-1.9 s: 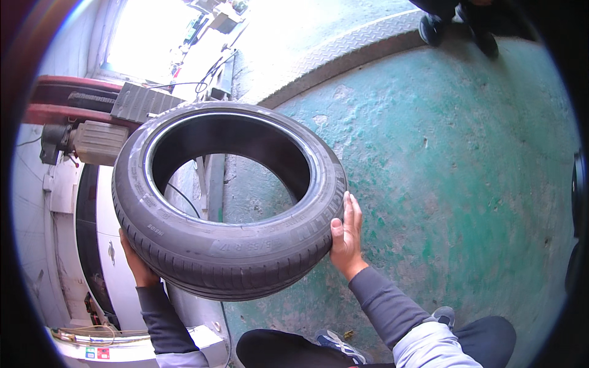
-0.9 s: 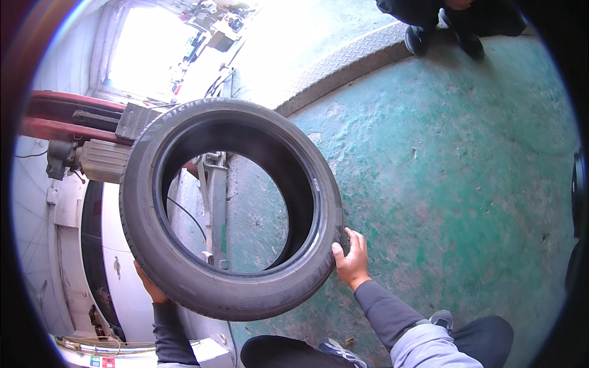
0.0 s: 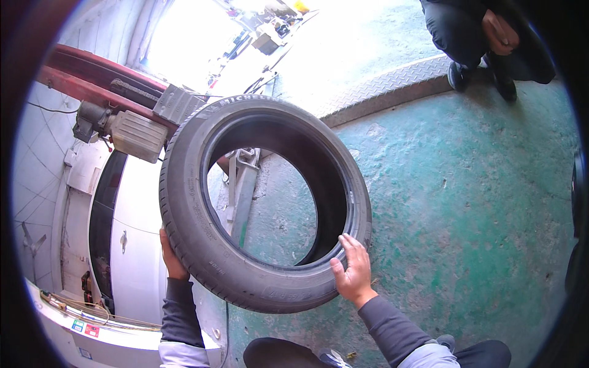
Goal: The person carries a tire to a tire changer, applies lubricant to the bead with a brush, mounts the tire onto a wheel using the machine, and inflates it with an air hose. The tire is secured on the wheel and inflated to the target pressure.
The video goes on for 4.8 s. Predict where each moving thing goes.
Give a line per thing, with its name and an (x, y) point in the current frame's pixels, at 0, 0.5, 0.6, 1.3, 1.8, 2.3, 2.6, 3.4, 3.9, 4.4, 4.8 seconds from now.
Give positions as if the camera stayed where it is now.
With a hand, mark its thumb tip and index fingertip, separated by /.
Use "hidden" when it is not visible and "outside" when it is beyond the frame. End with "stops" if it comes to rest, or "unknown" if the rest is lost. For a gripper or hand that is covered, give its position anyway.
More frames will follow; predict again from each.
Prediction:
black rubber car tire: (265, 202) (263, 203) (262, 203) (260, 211) (256, 212) (239, 214) (227, 245) outside outside hidden hidden
left hand: (157, 233)/(177, 219) (159, 229)/(179, 217) (159, 229)/(179, 216) (163, 247)/(175, 230) (160, 247)/(172, 228) (213, 305)/(193, 279) outside/(219, 347) outside unknown
right hand: (332, 262)/(343, 238) (316, 274)/(322, 252) (316, 274)/(322, 253) (329, 268)/(330, 257) (380, 214)/(366, 214) (395, 219)/(392, 219) (227, 164)/(261, 133) unknown

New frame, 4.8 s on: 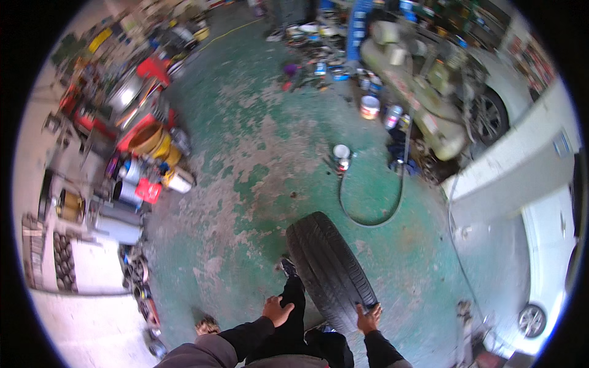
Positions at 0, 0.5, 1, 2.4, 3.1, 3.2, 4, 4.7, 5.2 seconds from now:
black rubber car tire: (329, 271) (281, 204) (258, 158) (205, 90) (201, 79) (201, 79) (205, 77) stops
left hand: (293, 307)/(279, 299) (294, 258)/(283, 256) (270, 186)/(252, 198) (225, 83)/(210, 95) (215, 58)/(204, 66) (214, 57)/(203, 66) (211, 61)/(217, 65) (207, 57)/(216, 61) (208, 55)/(216, 60)
right hand: (357, 306)/(380, 304) (308, 175)/(297, 187) (363, 182)/(361, 192) (237, 61)/(240, 62) (197, 77)/(190, 83) (197, 76)/(190, 82) (193, 75)/(188, 85) (191, 83)/(197, 83) (195, 84)/(202, 82)

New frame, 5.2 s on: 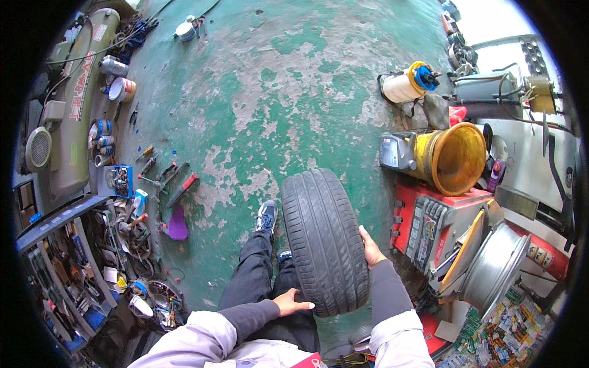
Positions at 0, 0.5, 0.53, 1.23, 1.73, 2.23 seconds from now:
black rubber car tire: (325, 241) (311, 240) (311, 238) (548, 271) hidden hidden
left hand: (313, 306)/(297, 293) (282, 306)/(291, 313) (282, 305)/(288, 309) (416, 328)/(420, 306) (502, 321)/(485, 305) unknown
right hand: (361, 225)/(343, 234) (329, 228)/(317, 239) (328, 229)/(315, 240) outside unknown

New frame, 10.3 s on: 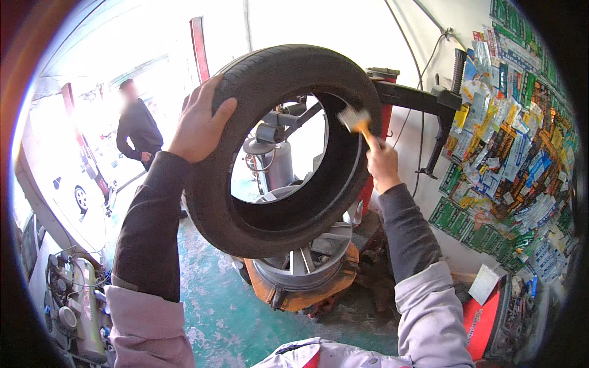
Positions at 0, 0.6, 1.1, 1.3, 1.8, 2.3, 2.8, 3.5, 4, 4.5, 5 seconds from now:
black rubber car tire: (281, 152) (284, 148) (281, 149) (283, 148) (278, 148) (278, 148) (278, 147) (281, 150) (289, 148) (292, 145) (278, 147)
paintbrush with orange handle: (361, 125) (364, 154) (337, 204) (283, 227) (364, 119) (272, 231) (315, 128) (331, 206) (274, 224) (347, 107) (339, 112)
right hand: (368, 142)/(364, 146) (374, 159)/(375, 167) (343, 214)/(344, 211) (309, 231)/(301, 230) (376, 137)/(373, 136) (287, 236)/(278, 228) (343, 148)/(333, 156) (338, 218)/(343, 220) (295, 224)/(291, 231) (353, 127)/(346, 129) (357, 152)/(352, 141)

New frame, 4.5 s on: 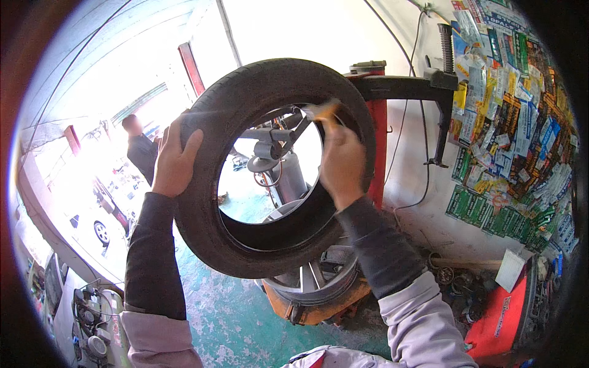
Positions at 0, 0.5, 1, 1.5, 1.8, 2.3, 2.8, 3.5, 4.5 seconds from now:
black rubber car tire: (273, 168) (258, 174) (267, 173) (235, 203) (283, 191) (249, 189) (282, 166) (284, 167) (270, 177)
paintbrush with orange handle: (326, 116) (309, 127) (145, 137) (275, 31) (413, 41) (348, 35) (400, 103) (246, 173) (232, 234)
left hand: (198, 133)/(184, 115) (195, 134)/(185, 118) (173, 174)/(188, 173) (211, 259)/(205, 236) (302, 315)/(256, 264) (311, 243)/(295, 221) (199, 121)/(196, 124) (218, 109)/(202, 106) (200, 131)/(188, 122)
right hand: (336, 137)/(330, 139) (334, 167)/(330, 154) (175, 157)/(187, 140) (314, 62)/(327, 60) (427, 74)/(402, 79) (366, 53)/(368, 74) (401, 126)/(405, 131) (255, 194)/(259, 191) (251, 250)/(260, 248)

